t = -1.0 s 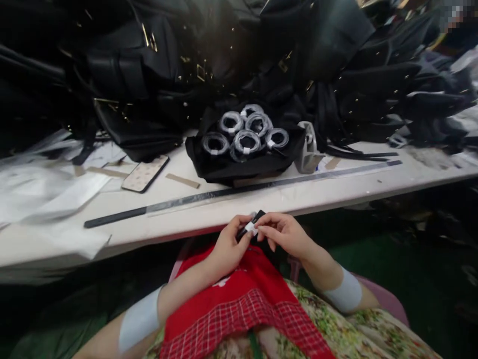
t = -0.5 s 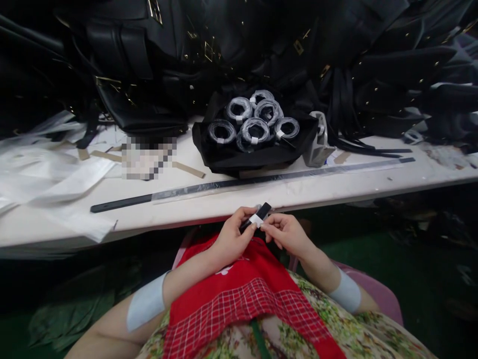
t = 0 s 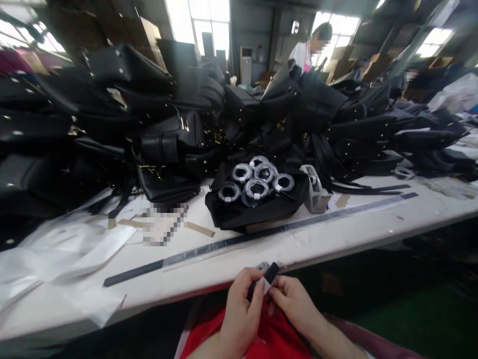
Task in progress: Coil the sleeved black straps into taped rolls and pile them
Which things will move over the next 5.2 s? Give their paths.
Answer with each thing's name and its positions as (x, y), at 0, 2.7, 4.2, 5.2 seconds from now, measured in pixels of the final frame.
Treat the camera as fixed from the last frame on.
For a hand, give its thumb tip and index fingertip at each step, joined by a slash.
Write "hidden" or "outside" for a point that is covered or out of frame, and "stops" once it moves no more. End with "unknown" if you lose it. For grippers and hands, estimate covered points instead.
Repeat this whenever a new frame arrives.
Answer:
coiled black strap in clear sleeve: (264, 278) (247, 171) stops
black strap in clear sleeve: (261, 233) (262, 277) (279, 272) (302, 266)
left hand: (264, 283)/(269, 282) (250, 272)/(244, 290) (274, 287)/(270, 305) (296, 275)/(290, 289)
right hand: (262, 286)/(263, 297) (292, 324)/(291, 277) (284, 278)/(279, 258) (303, 272)/(299, 280)

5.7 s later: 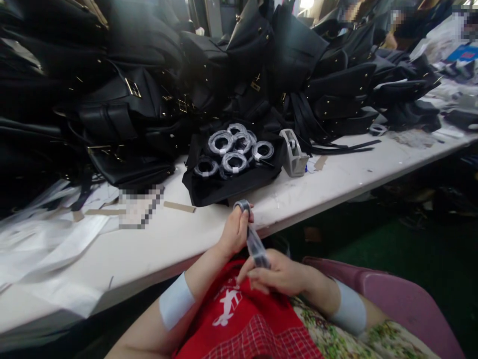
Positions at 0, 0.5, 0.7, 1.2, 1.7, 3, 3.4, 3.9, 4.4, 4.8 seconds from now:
black strap in clear sleeve: (252, 235) (248, 215) (255, 230) (232, 196) (224, 199) (235, 221) (235, 229) (238, 274) (220, 288) (203, 304)
left hand: (251, 212)/(255, 212) (236, 199)/(254, 213) (258, 231)/(255, 236) (206, 186)/(224, 202) unknown
right hand: (251, 266)/(243, 280) (243, 256)/(242, 263) (268, 254)/(262, 264) (273, 228)/(270, 220) (266, 237)/(262, 247) (239, 227)/(237, 230) (240, 237)/(240, 235) (240, 264)/(243, 267) (220, 274)/(234, 284) (202, 282)/(212, 285)

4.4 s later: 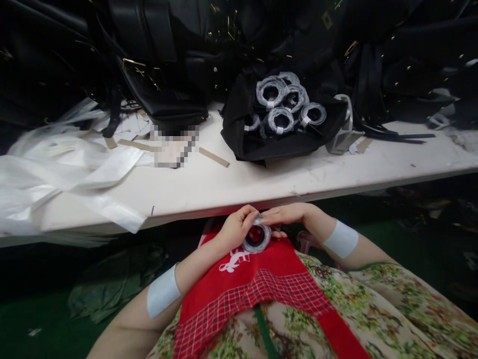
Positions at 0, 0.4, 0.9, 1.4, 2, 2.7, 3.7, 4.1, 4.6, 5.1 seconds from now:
black strap in clear sleeve: (256, 234) (240, 243) (221, 243) (223, 244) (232, 248) (238, 245) (237, 242) (243, 237) (250, 236) (256, 239)
brown and white paper strip: (214, 157) (214, 157) (204, 153) (230, 244) (235, 232) (239, 228) (240, 230) (246, 224) (252, 222) (258, 223)
left hand: (258, 213)/(258, 219) (240, 215)/(245, 221) (208, 226)/(219, 228) (212, 231)/(219, 229) (223, 231)/(233, 228) (239, 224)/(239, 232) (242, 220)/(239, 223) (247, 218)/(246, 224) (253, 219)/(252, 223) (259, 220)/(258, 223)
right hand: (261, 223)/(267, 234) (241, 226)/(246, 231) (215, 156)/(217, 158) (236, 242)/(247, 243) (234, 236)/(240, 234) (238, 220)/(241, 223) (241, 248)/(237, 241) (250, 240)/(243, 236) (259, 240)/(250, 235) (266, 242)/(257, 237)

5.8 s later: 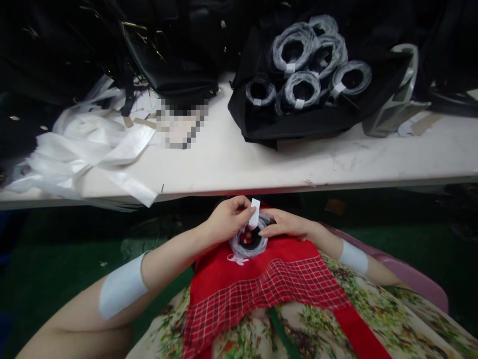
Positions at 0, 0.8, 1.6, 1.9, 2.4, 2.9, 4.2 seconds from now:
black strap in clear sleeve: (249, 236) (258, 223) (251, 232) (251, 213) (253, 213) (257, 219) hidden
brown and white paper strip: (255, 212) (253, 200) (254, 213) (253, 204) (255, 210) (258, 217) hidden
left hand: (258, 210)/(250, 214) (256, 194)/(250, 201) (257, 212)/(249, 217) (253, 206)/(249, 204) (255, 211)/(253, 213) (262, 217)/(254, 217) unknown
right hand: (261, 235)/(251, 228) (260, 223)/(260, 216) (253, 205)/(260, 210) (253, 198)/(252, 205) (259, 204)/(253, 206) (261, 210)/(257, 212) (416, 83)/(409, 90)

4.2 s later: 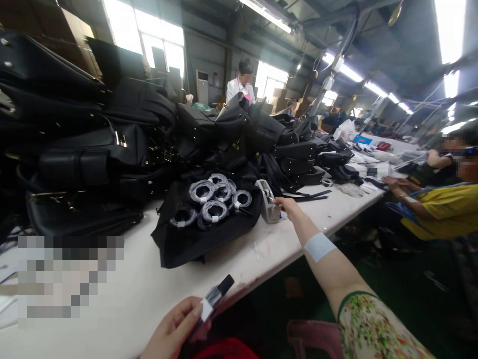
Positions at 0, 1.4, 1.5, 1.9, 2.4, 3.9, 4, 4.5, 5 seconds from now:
black strap in clear sleeve: hidden (223, 293) (222, 293) (223, 295) (217, 294) (199, 316) (202, 314) (208, 325) (208, 333)
brown and white paper strip: hidden (222, 298) (222, 298) (221, 300) (214, 295) (187, 308) (189, 306) (200, 310) hidden
right hand: (273, 198)/(273, 200) (225, 311)/(230, 314) (226, 309)/(232, 312) (223, 306)/(236, 313) (215, 306)/(218, 306) (212, 316)/(216, 304) (215, 312)/(215, 301) (217, 309)/(218, 305) (226, 295)/(227, 301)

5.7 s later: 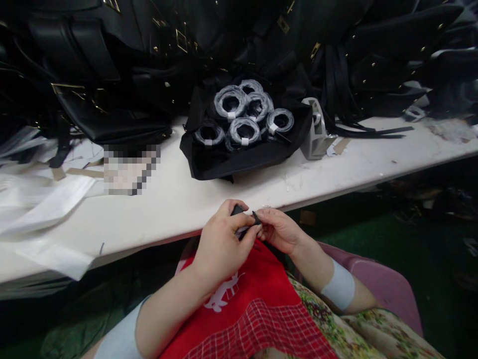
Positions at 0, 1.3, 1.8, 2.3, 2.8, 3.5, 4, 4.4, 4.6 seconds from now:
black strap in clear sleeve: (243, 219) (227, 200) (272, 188) (300, 194) (297, 194) (293, 195) stops
blue lighter: hidden (353, 129) (311, 191) (325, 213) (323, 212) (319, 215) (319, 214) (316, 216) (315, 215)
left hand: (256, 226)/(259, 228) (234, 200)/(237, 203) (278, 191)/(280, 192) (303, 200)/(304, 192) (302, 204)/(303, 195) (302, 208)/(303, 199) stops
right hand: (256, 213)/(256, 222) (340, 132)/(337, 136) (306, 196)/(297, 192) (330, 194)/(316, 222) (327, 194)/(316, 223) (320, 198)/(315, 225) (321, 197)/(315, 223) (315, 200)/(313, 225) (315, 199)/(313, 225)

